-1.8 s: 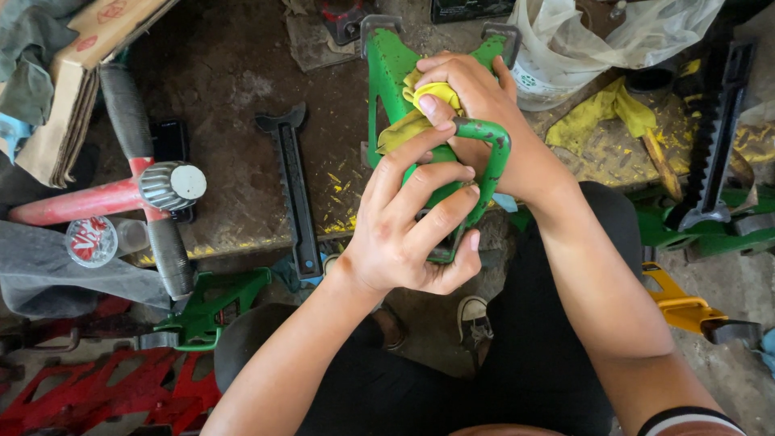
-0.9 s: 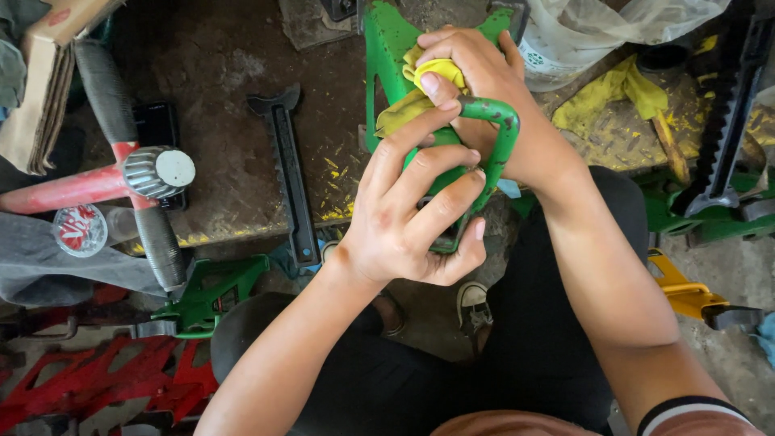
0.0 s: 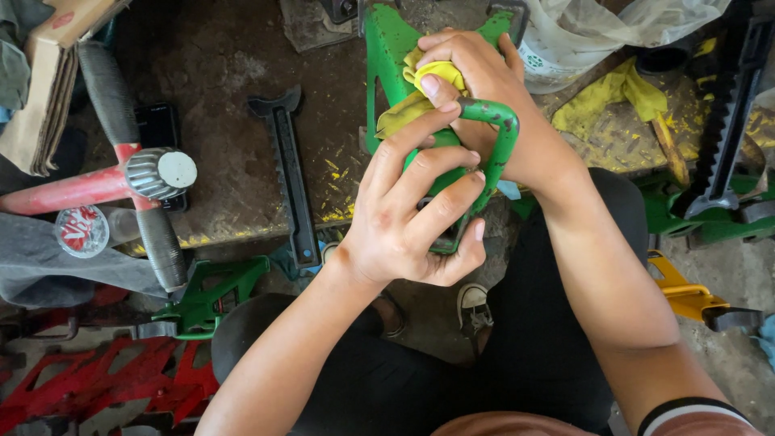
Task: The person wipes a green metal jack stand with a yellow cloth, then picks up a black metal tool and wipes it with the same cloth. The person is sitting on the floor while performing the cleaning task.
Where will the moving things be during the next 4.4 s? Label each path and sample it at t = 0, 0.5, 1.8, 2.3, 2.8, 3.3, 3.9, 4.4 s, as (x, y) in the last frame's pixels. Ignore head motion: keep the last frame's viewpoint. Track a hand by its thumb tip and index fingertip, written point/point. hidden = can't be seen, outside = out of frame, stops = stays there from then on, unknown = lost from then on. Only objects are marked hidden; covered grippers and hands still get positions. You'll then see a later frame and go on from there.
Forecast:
green metal jack stand: (432, 121) (433, 121) (438, 139) (439, 138) (440, 146) (433, 136) (430, 131) (431, 115)
yellow cloth: (421, 91) (422, 91) hidden (423, 89) (430, 83) (416, 102) (430, 104) (441, 98)
left hand: (479, 218)/(477, 181) (479, 216)/(477, 182) (479, 219)/(478, 179) (479, 220)/(477, 183) (487, 233)/(483, 179) (484, 258)/(483, 195) (474, 247)/(470, 206) (471, 240)/(471, 207)

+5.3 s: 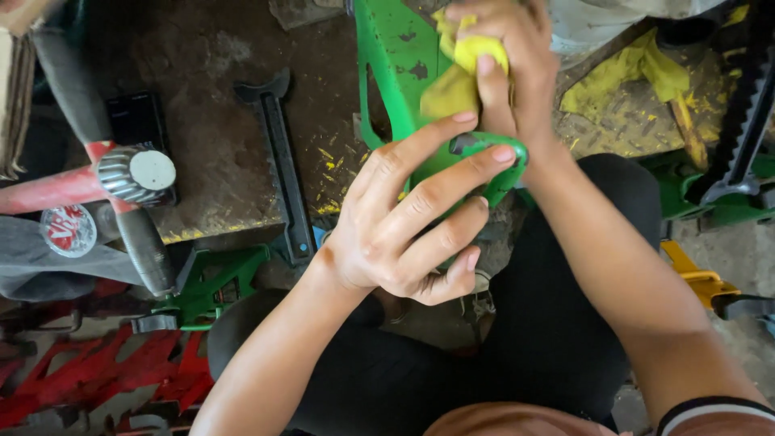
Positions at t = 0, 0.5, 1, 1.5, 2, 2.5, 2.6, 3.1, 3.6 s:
green metal jack stand: (430, 97) (439, 92) (421, 113) (418, 125) (427, 105) (429, 104) (431, 102) (442, 102) (435, 78)
yellow cloth: (466, 63) (585, 83) (428, 81) (359, 61) (535, 72) (467, 57) (460, 56) (500, 48) (514, 36)
left hand: (476, 236)/(471, 204) (474, 238)/(473, 207) (476, 241)/(478, 204) (461, 240)/(468, 211) (458, 231)/(474, 208) (470, 233)/(474, 203) (470, 233)/(476, 200) (476, 214)/(478, 180) (491, 205)/(490, 181)
right hand: (482, 51)/(464, 44) (619, 16)/(590, 37) (435, 93)/(421, 65) (369, 63)/(345, 56) (527, 32)/(496, 60) (473, 76)/(460, 50) (476, 74)/(459, 46) (434, 125)/(449, 78) (505, 52)/(513, 26)

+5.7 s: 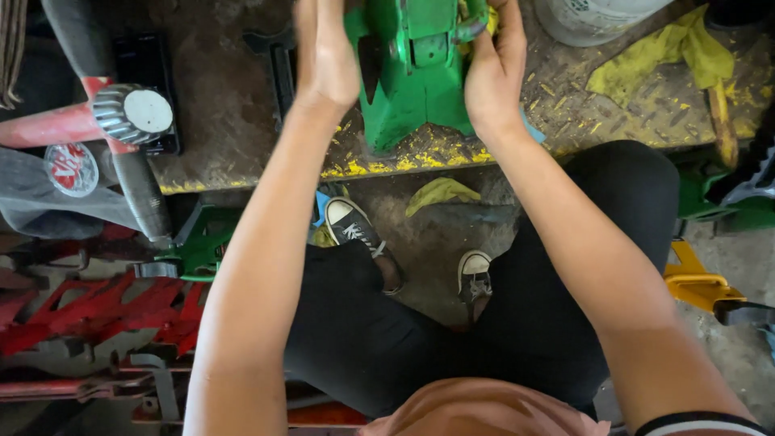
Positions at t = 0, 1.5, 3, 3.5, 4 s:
green metal jack stand: (418, 67) (413, 50) stops
yellow cloth: (482, 17) (434, 144) (365, 178) (490, 31) (417, 229)
right hand: (476, 21)/outside (444, 157)/(463, 136) (351, 147)/(345, 146) (472, 8)/(468, 16) (397, 307)/(388, 246)

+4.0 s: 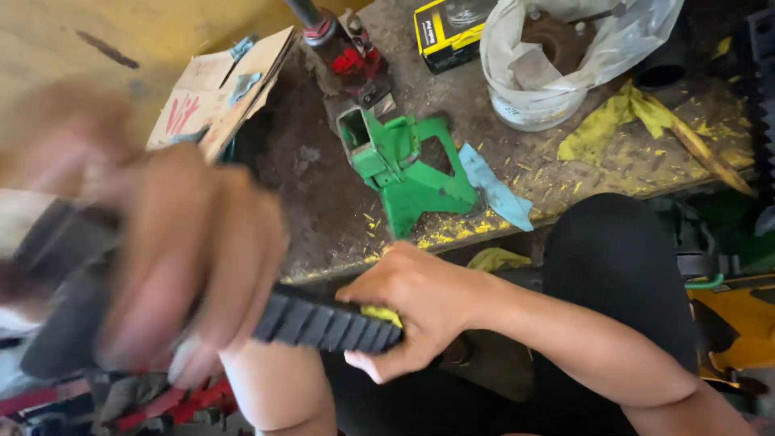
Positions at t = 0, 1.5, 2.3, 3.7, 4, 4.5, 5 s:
green metal jack stand: (409, 173) (419, 188) (421, 185) (424, 173) stops
yellow cloth: (381, 316) (453, 164) (460, 162) (454, 149) stops
black toothed ratchet bar: hidden (210, 150) (305, 123) (357, 114) stops
right hand: (364, 372)/(362, 329) (424, 143)/(416, 115) (432, 139)/(425, 112) (429, 121)/(417, 106) stops

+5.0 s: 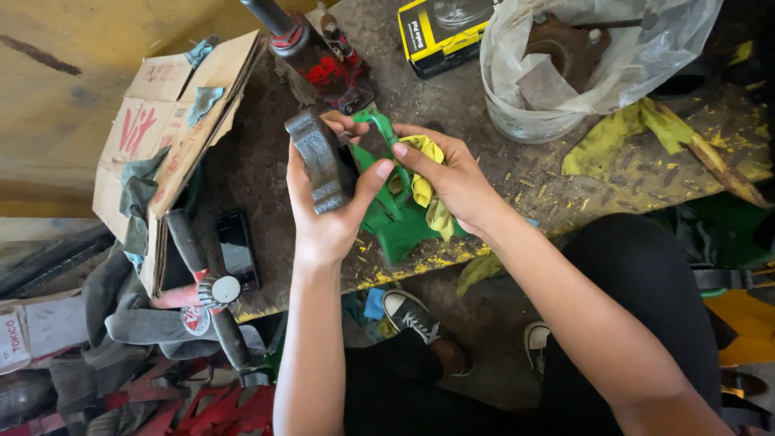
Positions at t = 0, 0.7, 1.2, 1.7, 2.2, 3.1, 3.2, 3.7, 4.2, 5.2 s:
green metal jack stand: (395, 206) (304, 296) outside outside outside (285, 377) (292, 368) (288, 371) (301, 377) (328, 376)
yellow cloth: (427, 179) (415, 236) (460, 192) (493, 160) (509, 170) (461, 244) (460, 243) (464, 226) (464, 225) hidden
black toothed ratchet bar: (325, 163) (325, 203) outside outside outside (270, 358) (273, 357) (278, 357) (303, 346) (324, 353)
left hand: (387, 167)/(341, 129) (403, 199)/(313, 153) outside/(239, 417) outside outside (302, 326)/(277, 342) (303, 323)/(280, 342) (304, 324)/(281, 344) (321, 317)/(298, 336) (470, 408)/(463, 390)
right hand: (399, 150)/(387, 132) (389, 177)/(369, 155) unknown

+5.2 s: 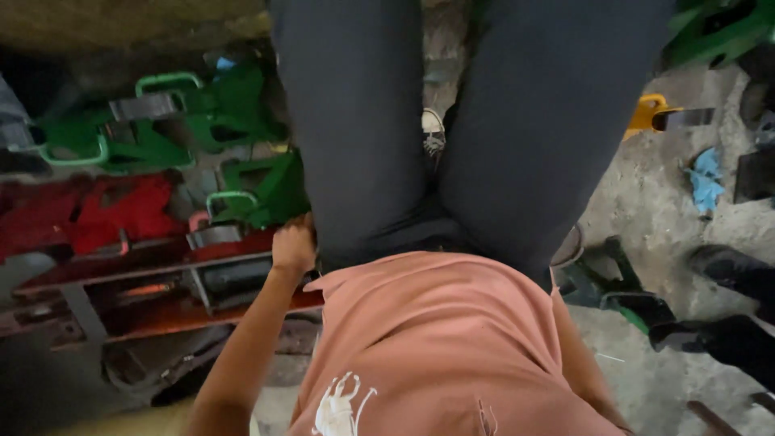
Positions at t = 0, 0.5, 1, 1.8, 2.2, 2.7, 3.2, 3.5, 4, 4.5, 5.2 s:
yellow cloth: hidden hidden hidden hidden hidden hidden hidden hidden (526, 236) (524, 232) (512, 228)
green metal jack stand: (258, 194) (258, 194) (258, 194) (258, 194) (258, 194) (258, 194) (240, 207) (232, 211) (203, 217) (96, 277) outside
left hand: (318, 235)/(313, 220) (325, 256)/(331, 239) (316, 283)/(324, 257) (313, 226)/(312, 204) (292, 241)/(275, 217) (227, 204)/(166, 224) (195, 224)/(170, 230) (189, 232)/(169, 233) (132, 255)/(88, 269) outside unknown
right hand: (549, 222)/(558, 210) (561, 215)/(570, 207) (560, 225)/(570, 221) (556, 232)/(567, 231) (540, 208)/(551, 210) (521, 196)/(531, 200) (536, 193)/(547, 199) (533, 212)/(546, 219) (520, 229)/(532, 235) (515, 227)/(527, 231) (507, 220)/(516, 225)

